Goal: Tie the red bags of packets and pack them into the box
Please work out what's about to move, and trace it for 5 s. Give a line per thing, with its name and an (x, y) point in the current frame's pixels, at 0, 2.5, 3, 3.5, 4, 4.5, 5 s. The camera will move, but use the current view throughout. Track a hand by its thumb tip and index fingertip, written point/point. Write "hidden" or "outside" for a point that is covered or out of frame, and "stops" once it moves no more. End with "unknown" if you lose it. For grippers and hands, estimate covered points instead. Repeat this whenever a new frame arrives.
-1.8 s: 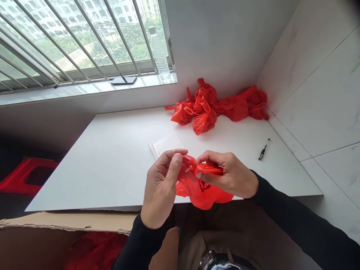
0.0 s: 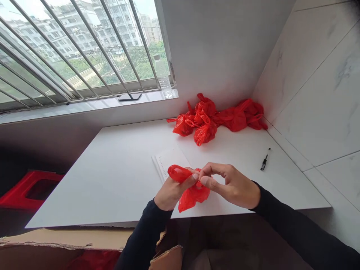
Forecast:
red plastic bag of packets: (190, 191) outside hidden hidden hidden hidden hidden
red plastic bag of packets: (205, 132) (205, 132) (205, 132) (202, 150) (207, 179) (211, 178) (213, 178)
left hand: (199, 174)/(201, 181) outside unknown

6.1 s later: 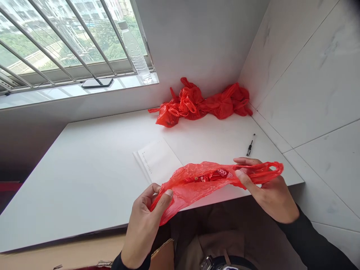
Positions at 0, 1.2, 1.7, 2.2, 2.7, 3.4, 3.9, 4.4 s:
red plastic bag of packets: (202, 182) (194, 181) (189, 181) (188, 182) (193, 184) (198, 183) (207, 178) (214, 183)
right hand: (238, 172)/(234, 165) (240, 166)/(233, 160) (185, 175)/(180, 167) (194, 165)/(189, 159) (224, 180)/(209, 174) (251, 177)/(246, 156) (256, 162)/(253, 160) (213, 157)/(208, 149)

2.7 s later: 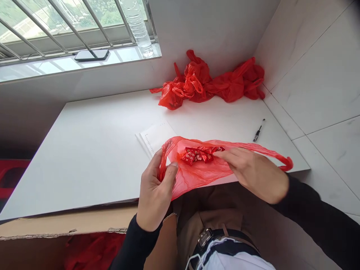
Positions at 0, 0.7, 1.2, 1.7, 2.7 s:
red plastic bag of packets: (198, 163) (204, 161) (213, 155) (221, 158) (192, 171)
left hand: (178, 163)/(174, 146) (172, 171)/(169, 176) (177, 171)/(165, 139) (215, 138)/(211, 118) (189, 143)/(195, 147)
right hand: (229, 162)/(213, 156) (260, 157)/(257, 136) (269, 142)/(265, 140) (227, 130)/(221, 120) (209, 167)/(204, 167)

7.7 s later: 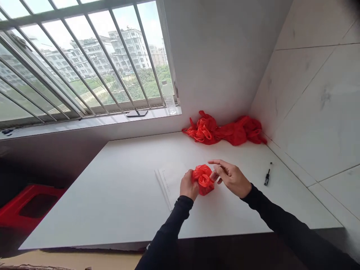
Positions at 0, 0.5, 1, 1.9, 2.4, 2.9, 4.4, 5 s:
red plastic bag of packets: (203, 180) (212, 190) (213, 192) (223, 199) (217, 199) (219, 203) (208, 210) (205, 208)
left hand: (200, 178)/(200, 176) (193, 196)/(195, 176) (185, 185)/(186, 182) (190, 204)/(189, 204) (177, 206)/(168, 197) (183, 218)/(178, 223) (187, 208)/(183, 192) (188, 212)/(184, 195)
right hand: (211, 171)/(205, 165) (231, 184)/(228, 175) (241, 183)/(242, 182) (255, 197)/(250, 196) (257, 199)/(252, 199) (259, 203)/(256, 202) (240, 194)/(244, 174) (225, 185)/(223, 187)

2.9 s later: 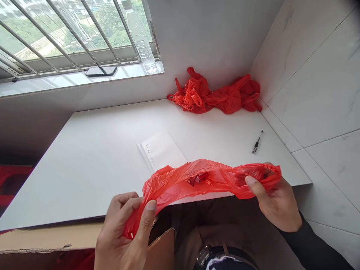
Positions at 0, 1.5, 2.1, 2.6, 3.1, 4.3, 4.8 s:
red plastic bag of packets: (201, 181) (187, 191) (185, 188) (193, 190) (199, 184) (206, 179) (209, 179)
left hand: (156, 204)/(151, 208) (159, 195)/(157, 173) (161, 198)/(160, 175) (169, 193)/(167, 175) (180, 202)/(175, 179) (169, 197)/(163, 179) (165, 186)/(164, 195)
right hand: (247, 177)/(243, 175) (227, 170)/(234, 146) (211, 160)/(207, 162) (233, 178)/(229, 171) (235, 174)/(226, 169) (264, 178)/(259, 175) (268, 178)/(263, 172)

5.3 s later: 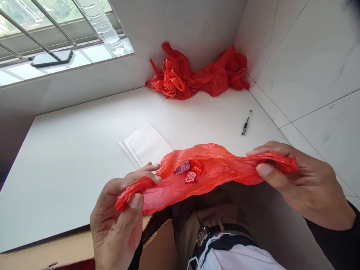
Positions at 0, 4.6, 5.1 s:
right hand: (258, 167)/(252, 159) (181, 90)/(188, 79) (168, 100)/(167, 94)

